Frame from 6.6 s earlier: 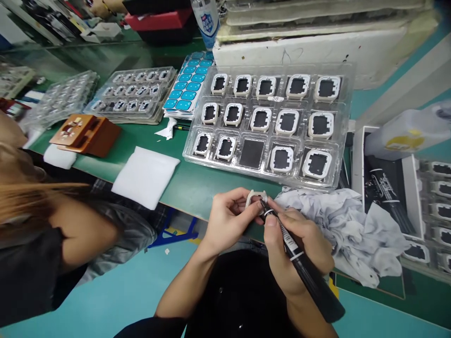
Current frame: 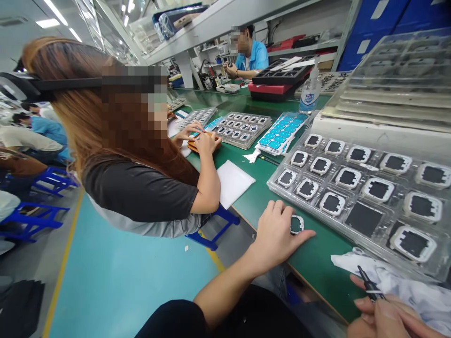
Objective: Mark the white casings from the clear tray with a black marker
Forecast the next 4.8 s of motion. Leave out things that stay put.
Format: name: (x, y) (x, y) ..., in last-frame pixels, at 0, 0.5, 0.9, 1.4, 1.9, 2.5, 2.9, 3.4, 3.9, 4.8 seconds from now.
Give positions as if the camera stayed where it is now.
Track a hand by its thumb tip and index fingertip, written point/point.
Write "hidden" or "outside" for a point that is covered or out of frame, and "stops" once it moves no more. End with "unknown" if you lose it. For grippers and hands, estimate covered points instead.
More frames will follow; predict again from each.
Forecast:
white casing: (296, 224) (310, 235) (325, 245) (326, 253) stops
left hand: (317, 235)/(294, 217) (327, 240)/(318, 224) (345, 249)/(332, 249) (336, 261)/(330, 267) (333, 258)/(326, 268) (334, 259)/(322, 270) (333, 259)/(321, 269) (344, 275)/(334, 268) (345, 273)/(334, 267) (332, 260)/(323, 267)

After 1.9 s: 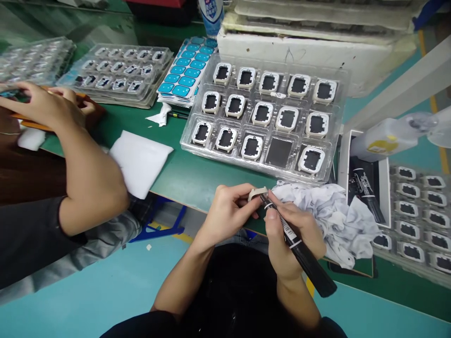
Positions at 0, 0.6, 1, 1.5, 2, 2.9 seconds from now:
left hand: (263, 196)/(259, 207) (263, 197)/(256, 211) (263, 197)/(256, 210) (271, 207)/(264, 205) (271, 206)/(264, 204) (262, 199)/(257, 208)

